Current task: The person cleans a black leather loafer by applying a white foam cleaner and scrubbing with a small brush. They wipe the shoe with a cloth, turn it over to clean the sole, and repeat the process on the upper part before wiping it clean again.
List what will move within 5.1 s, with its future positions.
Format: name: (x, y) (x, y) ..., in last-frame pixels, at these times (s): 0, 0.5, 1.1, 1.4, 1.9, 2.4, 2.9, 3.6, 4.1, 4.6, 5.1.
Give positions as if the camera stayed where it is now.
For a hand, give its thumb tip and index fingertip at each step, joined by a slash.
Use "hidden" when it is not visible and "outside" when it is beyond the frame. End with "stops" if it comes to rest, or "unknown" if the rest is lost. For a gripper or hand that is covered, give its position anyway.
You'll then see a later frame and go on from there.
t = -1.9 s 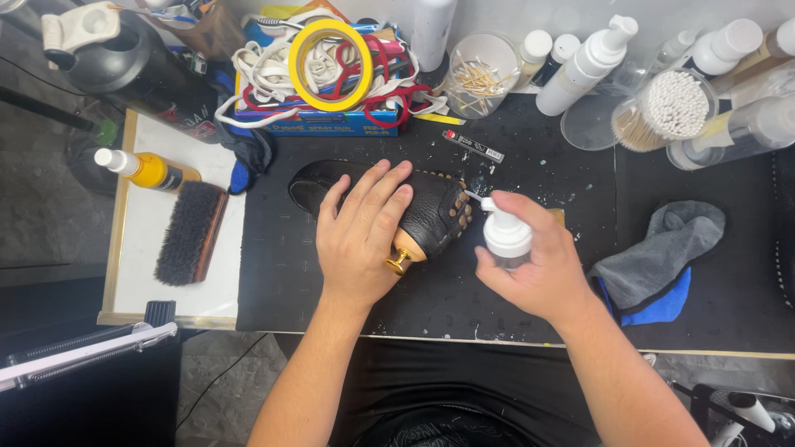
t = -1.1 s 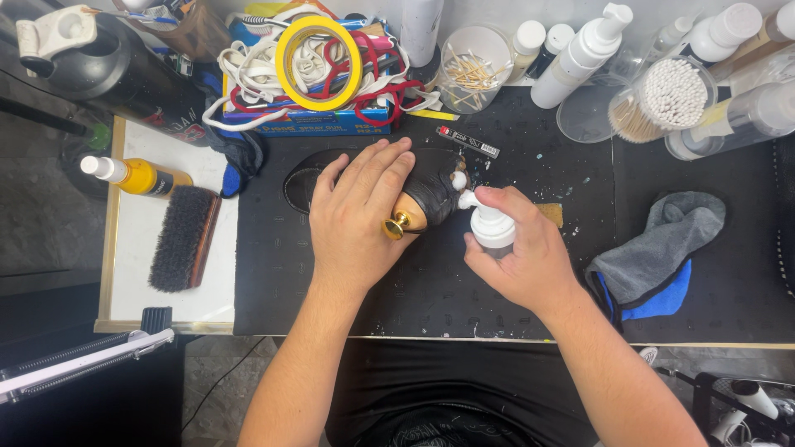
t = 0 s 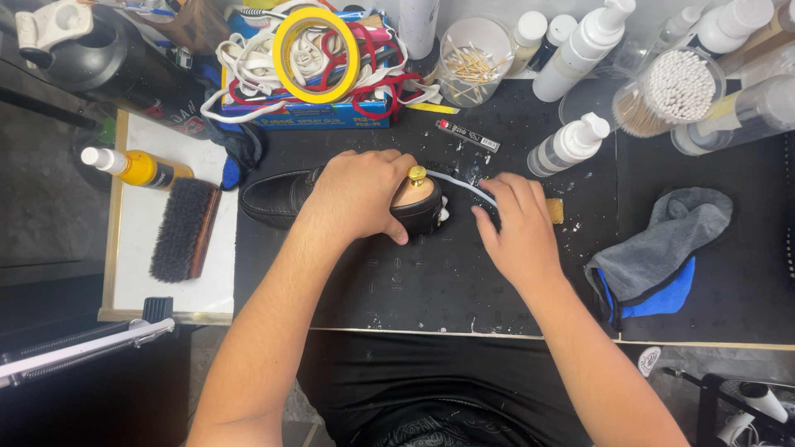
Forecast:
black leather loafer with shoe tree: (345, 200) (345, 206) (338, 206) (336, 213) (336, 218) (341, 215) (344, 211) (349, 209) (348, 206) (352, 204) (361, 205)
small white-handled brush: (468, 187) (467, 216) (447, 212) (447, 208) (450, 205) (457, 204) (454, 218) (452, 238) (453, 217) (460, 210) (471, 205)
left hand: (396, 248)/(407, 173) (408, 223)/(400, 158) (394, 211)/(378, 165) (383, 213)/(372, 182) (383, 212)/(377, 187) (390, 218)/(374, 195) (396, 221)/(367, 196) (396, 220)/(364, 193) (396, 214)/(369, 195) (402, 215)/(364, 202) (407, 222)/(375, 206)
right hand: (479, 214)/(486, 188) (474, 224)/(472, 211) (455, 228)/(452, 225) (458, 228)/(455, 220) (460, 228)/(456, 218) (467, 224)/(462, 215) (459, 229)/(458, 215) (466, 249)/(466, 241) (461, 228)/(460, 214) (470, 222)/(470, 206) (475, 225)/(473, 210)

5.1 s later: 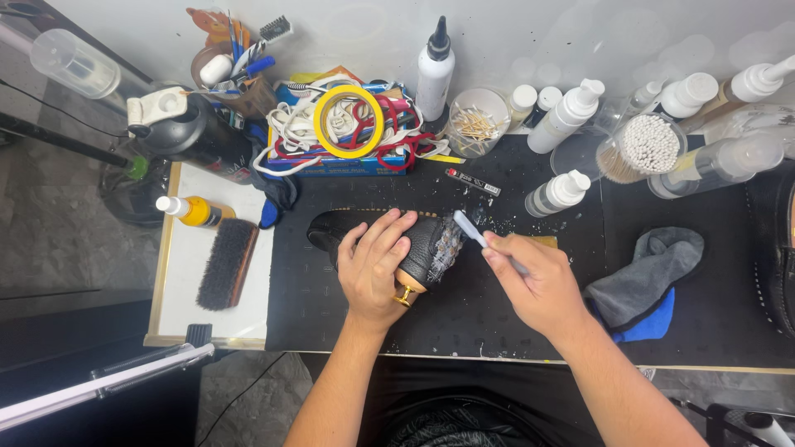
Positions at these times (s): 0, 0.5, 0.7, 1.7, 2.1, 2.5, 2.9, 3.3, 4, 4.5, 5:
black leather loafer with shoe tree: (390, 241) (381, 237) (378, 234) (390, 229) (386, 233) (393, 229) (392, 230) (395, 227) (397, 220) (394, 212) (391, 213)
small white-handled brush: (483, 241) (467, 243) (469, 246) (488, 232) (488, 262) (495, 263) (490, 255) (484, 252) (484, 259) (476, 246) (472, 239)
left hand: (429, 255)/(404, 243) (415, 247)/(385, 241) (412, 247)/(383, 237) (432, 241)/(422, 223) (429, 243)/(428, 230) (435, 240)/(430, 223) (434, 239)/(431, 222) (437, 237)/(432, 219) (440, 240)/(435, 208) (429, 235)/(417, 199) (433, 228)/(418, 196)

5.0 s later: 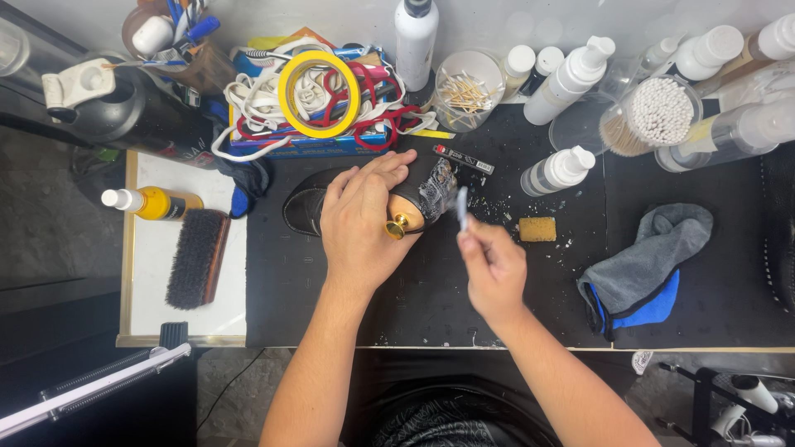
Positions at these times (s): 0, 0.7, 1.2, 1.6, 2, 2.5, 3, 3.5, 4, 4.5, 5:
black leather loafer with shoe tree: (371, 200) (372, 200) (377, 203) (379, 204) (378, 208) (388, 206) (389, 210) (379, 217) (368, 212) (363, 206) (359, 216)
small white-handled brush: (463, 221) (457, 231) (489, 204) (481, 231) (489, 209) (560, 211) (572, 208) stops
grey and blue cloth: (643, 267) (643, 267) (643, 267) (643, 267) (643, 267) (643, 267) (643, 267) (603, 300) (419, 207) (421, 199) (410, 212)
left hand: (419, 214)/(400, 180) (424, 208)/(405, 175) (430, 210)/(419, 187) (433, 210)/(424, 186) (427, 210)/(427, 188) (422, 227)/(412, 194) (419, 239)/(416, 204) (412, 245)/(407, 209) (413, 236)/(400, 209) (403, 229)/(394, 189) (392, 245)/(370, 198)
right hand: (465, 239)/(464, 225) (459, 248)/(457, 236) (489, 223)/(487, 208) (492, 240)/(493, 222) (488, 227)/(490, 210) (576, 229)/(572, 211) (607, 228)/(635, 197) (611, 308)/(626, 264) (419, 251)/(420, 191) (419, 234)/(425, 179) (430, 233)/(417, 183)

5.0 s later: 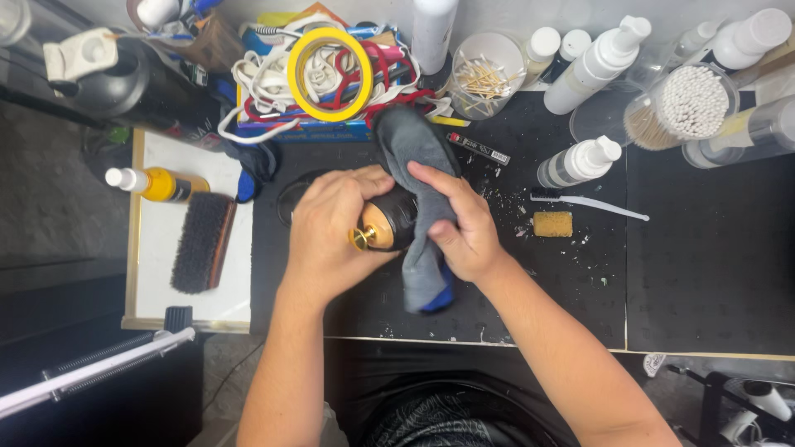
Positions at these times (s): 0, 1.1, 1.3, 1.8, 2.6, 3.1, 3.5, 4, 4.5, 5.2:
black leather loafer with shoe tree: (368, 209) (416, 268) (390, 264) (393, 253) (405, 245) (373, 218) (347, 224) (345, 236) (365, 229) (393, 228)
grey and blue cloth: (422, 205) (476, 268) (489, 244) (471, 268) (433, 267) (418, 273) (504, 285) (516, 285) (617, 266) (589, 250)
left hand: (402, 239)/(380, 190) (436, 327)/(423, 235) (353, 281)/(404, 190) (312, 215)/(404, 175) (347, 219)/(391, 174) (284, 191)/(354, 150) (226, 208)/(288, 154) (217, 212)/(288, 161) (240, 207)/(306, 149) (325, 159)/(371, 142)
right hand: (444, 229)/(430, 174) (484, 193)/(476, 184) (534, 168)/(512, 163) (513, 242)/(518, 202) (455, 255)/(464, 226) (444, 314)/(423, 295) (549, 300)/(532, 275) (567, 296)/(547, 264) (654, 271)/(683, 263) (534, 287)/(544, 243)

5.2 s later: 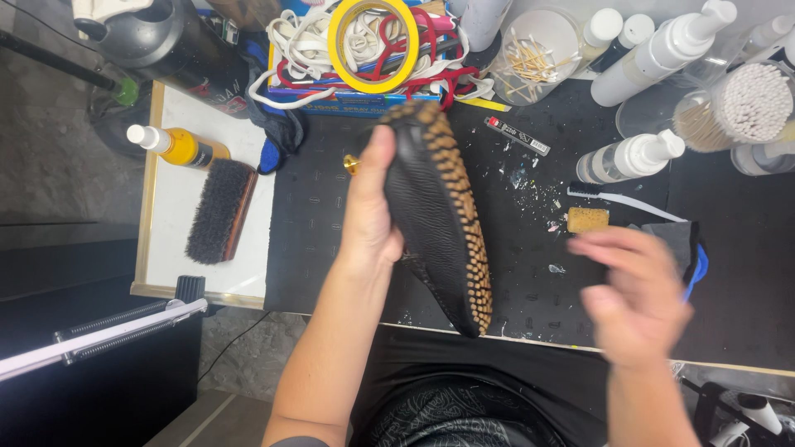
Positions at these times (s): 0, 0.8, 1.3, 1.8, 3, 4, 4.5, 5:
black leather loafer with shoe tree: (437, 214) (434, 237) (415, 211) (423, 211) (393, 183) (410, 203) (411, 207) (411, 214)
small foam pump bottle: (627, 158) (627, 158) (627, 158) (628, 152) (561, 228) (504, 222) (489, 236) (524, 207)
left hand: (377, 133)/(422, 121) (451, 287)/(417, 248) (427, 220)/(403, 231) (443, 229)/(415, 217) (305, 161)/(327, 169) (307, 221)/(338, 192) (312, 217)/(340, 193) (324, 248)/(341, 202)
right hand: (582, 288)/(597, 243) (486, 224)/(432, 257) (556, 224)/(575, 198) (601, 165)/(661, 133) (543, 234)/(613, 187) (483, 245)/(494, 190) (476, 260)/(481, 204) (506, 230)/(516, 175)

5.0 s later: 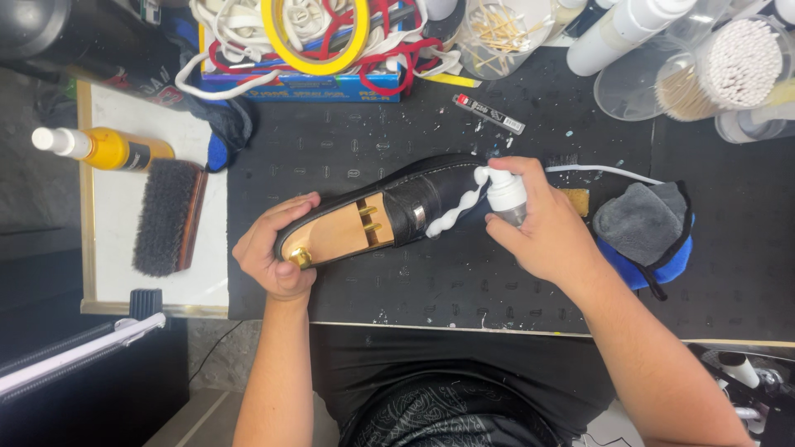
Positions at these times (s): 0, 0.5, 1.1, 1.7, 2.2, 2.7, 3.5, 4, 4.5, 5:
small foam pump bottle: (506, 196) (455, 208) (430, 222) (441, 248) (474, 224) (503, 210) (620, 129) (638, 128) stops
small white-handled brush: (601, 169) (601, 169) (601, 169) (601, 169) (601, 169) (601, 169) (601, 169) (601, 169) (631, 174) (495, 219)
left hand: (286, 265)/(306, 205) (287, 268)/(307, 208) (286, 264)/(306, 205) (276, 242)/(304, 198) (274, 237)/(304, 198) (272, 238)/(304, 197) (275, 234)/(306, 195) (269, 229)/(305, 193) (280, 252)/(307, 200) (320, 258)/(305, 215)
right hand: (488, 222)/(495, 160) (449, 235)/(433, 165) (430, 256)/(405, 183) (438, 270)/(425, 214) (461, 249)/(462, 186) (488, 233)/(495, 172) (589, 144)/(697, 70) (619, 160)/(705, 116) (619, 182)/(625, 172) (504, 230)/(503, 209)

